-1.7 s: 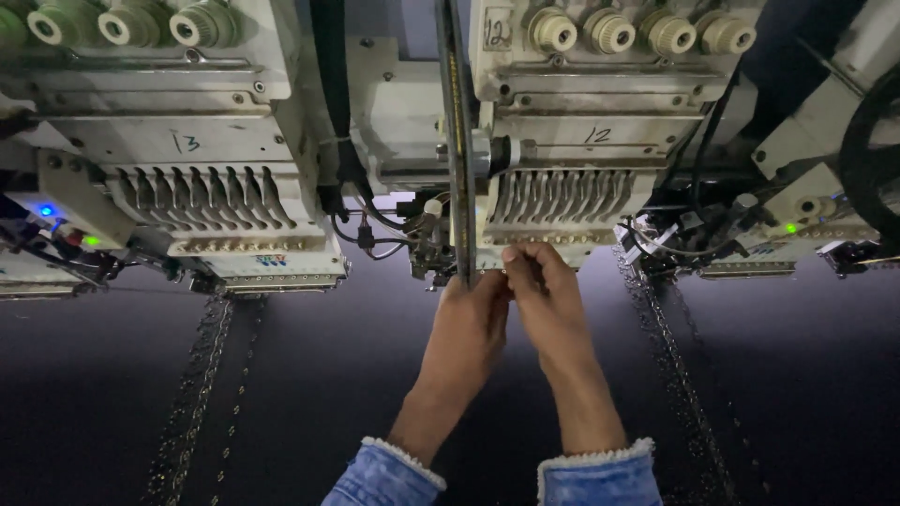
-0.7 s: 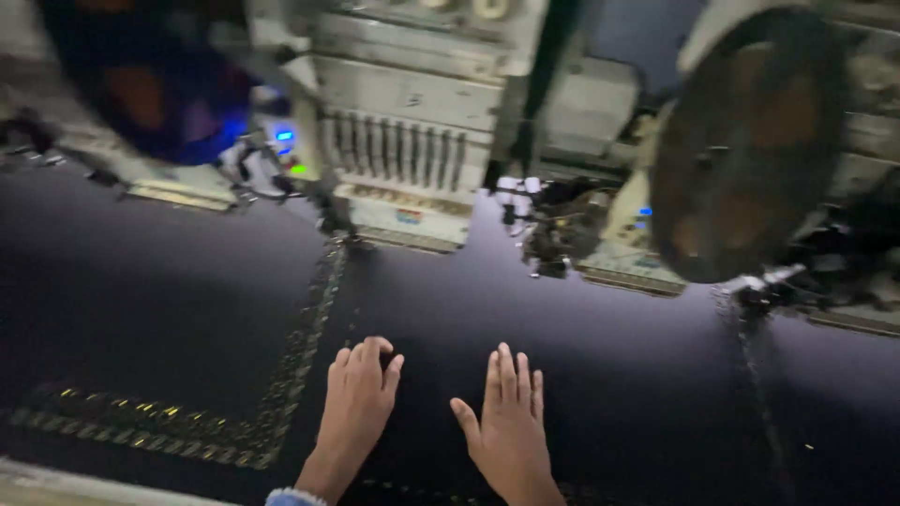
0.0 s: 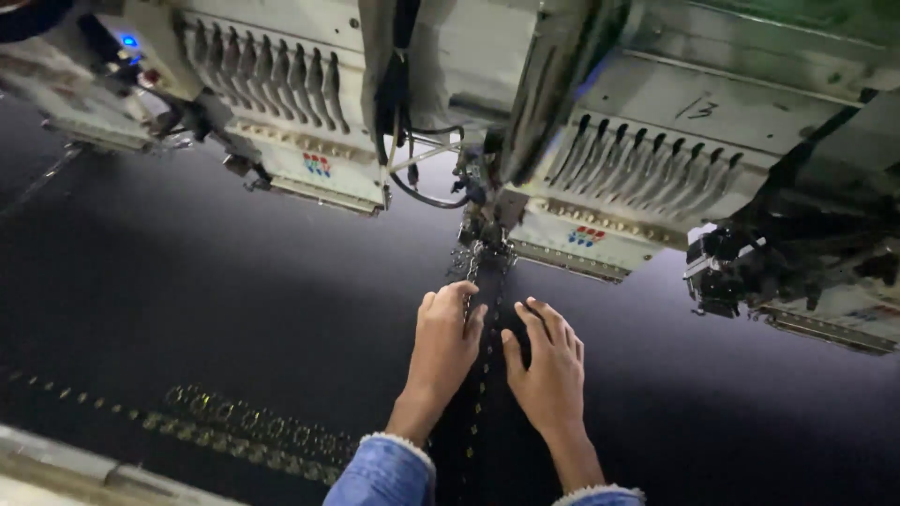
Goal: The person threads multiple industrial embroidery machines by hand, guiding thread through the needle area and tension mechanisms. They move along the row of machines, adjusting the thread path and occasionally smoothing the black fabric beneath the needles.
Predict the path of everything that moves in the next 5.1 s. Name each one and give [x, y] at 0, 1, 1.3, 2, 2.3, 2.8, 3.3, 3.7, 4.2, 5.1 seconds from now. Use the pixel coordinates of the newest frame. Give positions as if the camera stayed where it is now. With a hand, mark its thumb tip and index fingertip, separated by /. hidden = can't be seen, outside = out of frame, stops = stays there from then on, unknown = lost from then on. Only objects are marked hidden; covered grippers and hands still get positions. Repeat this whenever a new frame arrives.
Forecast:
gold sequin strip: hidden hidden [457, 232] [414, 241] [403, 241] [410, 190] [383, 197] [365, 246] stops
left hand: [479, 307]/[477, 291] [493, 254]/[495, 258] [443, 237]/[448, 245] [397, 234]/[401, 248] [384, 234]/[388, 254] [380, 207]/[401, 206] [346, 199]/[371, 205] [324, 276]/[311, 257] outside outside
right hand: [507, 335]/[518, 307] [519, 318]/[515, 312] [519, 319]/[513, 318] [509, 319]/[509, 316] [501, 322]/[508, 317] [450, 358]/[472, 330] [454, 363]/[468, 338] [424, 369]/[454, 337] [211, 364]/[246, 315] [200, 363]/[235, 319]

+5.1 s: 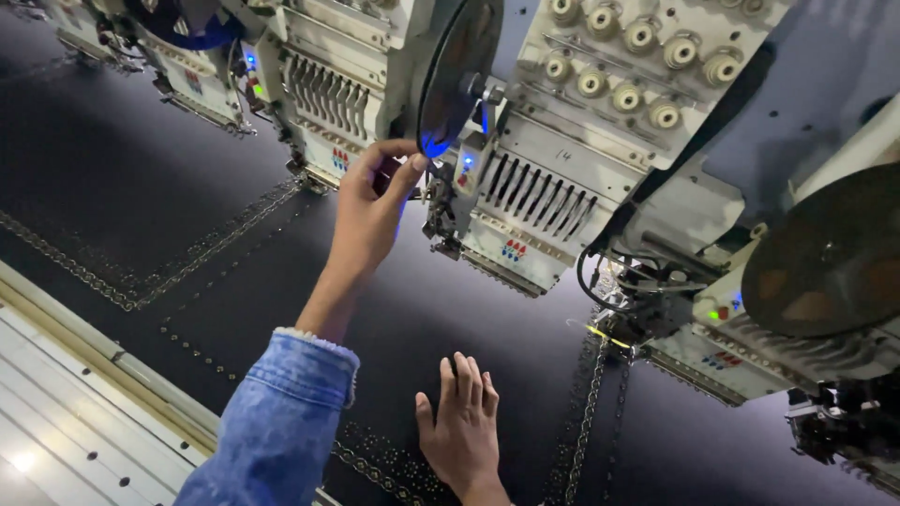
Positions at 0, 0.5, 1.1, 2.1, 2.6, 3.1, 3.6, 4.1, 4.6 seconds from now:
left hand: [421, 158]/[422, 155] [454, 205]/[451, 221] [570, 475]/[560, 482] outside outside outside outside outside outside
right hand: [419, 395]/[442, 364] [426, 402]/[449, 369] outside outside outside outside outside outside outside

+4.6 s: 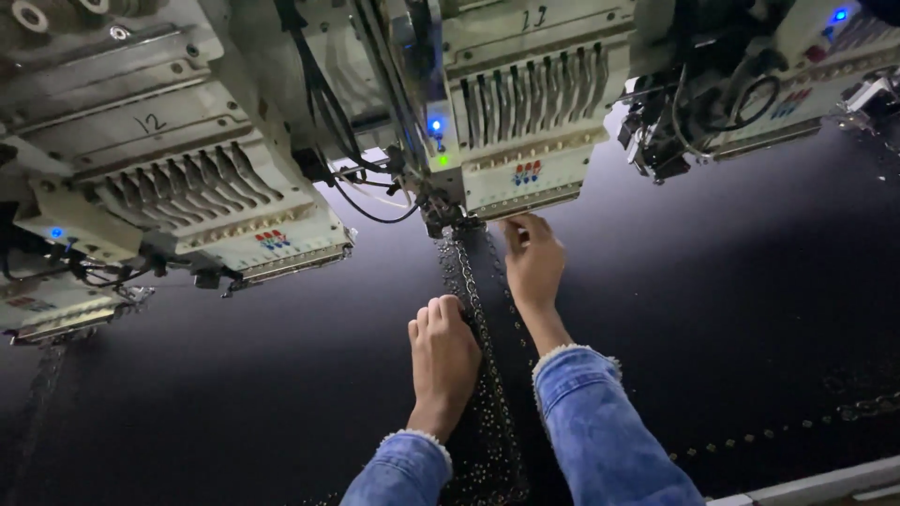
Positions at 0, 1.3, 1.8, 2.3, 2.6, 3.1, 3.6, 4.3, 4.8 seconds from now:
left hand: [456, 329]/[459, 314] [484, 275]/[488, 280] [517, 335]/[523, 342] [501, 327]/[510, 327] [502, 336]/[510, 340] outside unknown
right hand: [509, 220]/[509, 220] [519, 298]/[498, 283] [513, 229]/[509, 239] [495, 207]/[513, 220] [501, 230]/[496, 222] outside unknown

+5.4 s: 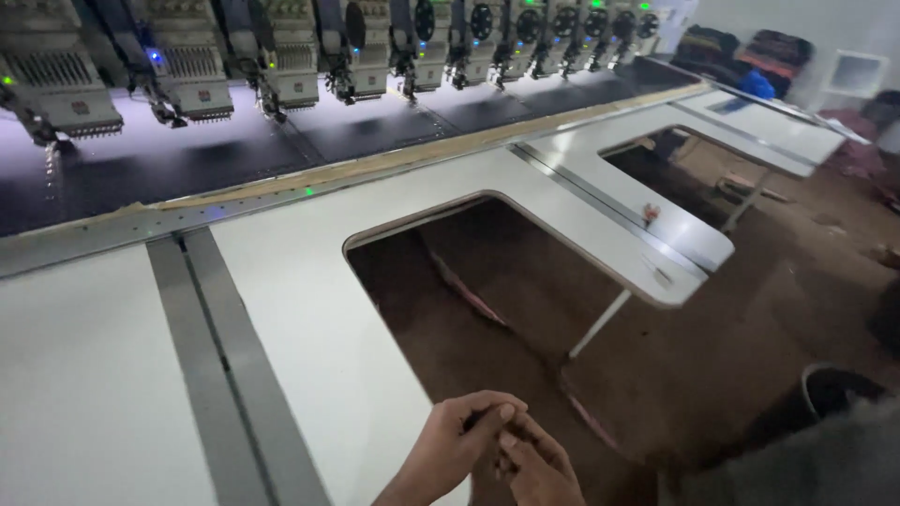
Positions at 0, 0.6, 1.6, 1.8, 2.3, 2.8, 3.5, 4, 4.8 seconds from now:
left hand: [509, 407]/[524, 413] [446, 385]/[449, 387] [371, 292]/[381, 300] [370, 269]/[379, 277] [332, 223]/[339, 250] [294, 202]/[292, 197] [267, 173]/[271, 178] [272, 193]/[278, 195] [270, 184]/[276, 182]
right hand: [510, 437]/[501, 406] [465, 357]/[474, 381] [392, 306]/[397, 324] [393, 282]/[397, 298] [366, 248]/[363, 253] [299, 202]/[299, 189] [291, 194]/[291, 185] stops

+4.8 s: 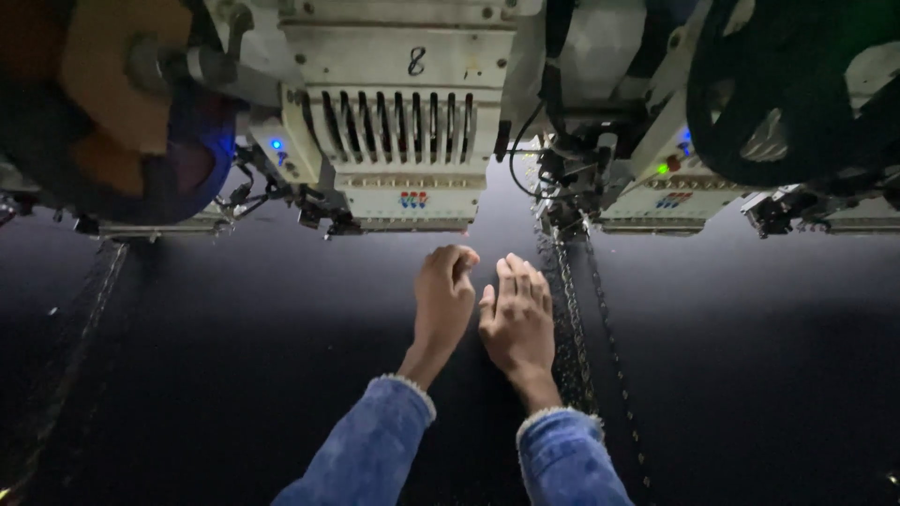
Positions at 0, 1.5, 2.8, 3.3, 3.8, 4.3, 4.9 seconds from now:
left hand: [463, 260]/[477, 260] [442, 318]/[410, 265] [415, 327]/[370, 276] [413, 341]/[406, 286] [278, 436]/[228, 373] [409, 307]/[371, 251] [480, 354]/[447, 284]
right hand: [488, 289]/[501, 263] [471, 292]/[490, 266] [426, 323]/[451, 290] [432, 326]/[452, 291] [411, 369]/[438, 324] [441, 422]/[472, 372] [506, 415]/[532, 366]

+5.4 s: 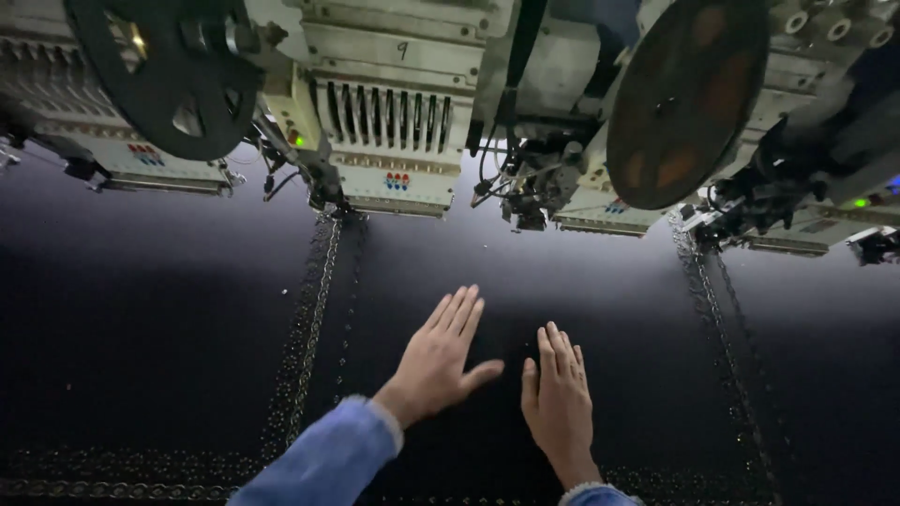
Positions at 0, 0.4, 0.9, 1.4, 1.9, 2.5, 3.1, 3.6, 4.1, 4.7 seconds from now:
left hand: [504, 365]/[481, 299] [324, 385]/[276, 332] [282, 383]/[247, 318] [164, 408]/[80, 379] [119, 471]/[69, 406] [110, 467]/[31, 416] [182, 382]/[112, 338] [228, 418]/[159, 363] [410, 412]/[393, 347] [270, 329]/[260, 303]
right hand: [527, 364]/[539, 331] [492, 364]/[518, 330] [340, 360]/[366, 317] [296, 371]/[325, 327] [265, 388]/[295, 340] [265, 402]/[288, 352] [301, 406]/[304, 364] [318, 398]/[319, 357] [432, 383]/[421, 351] [431, 383]/[417, 354]

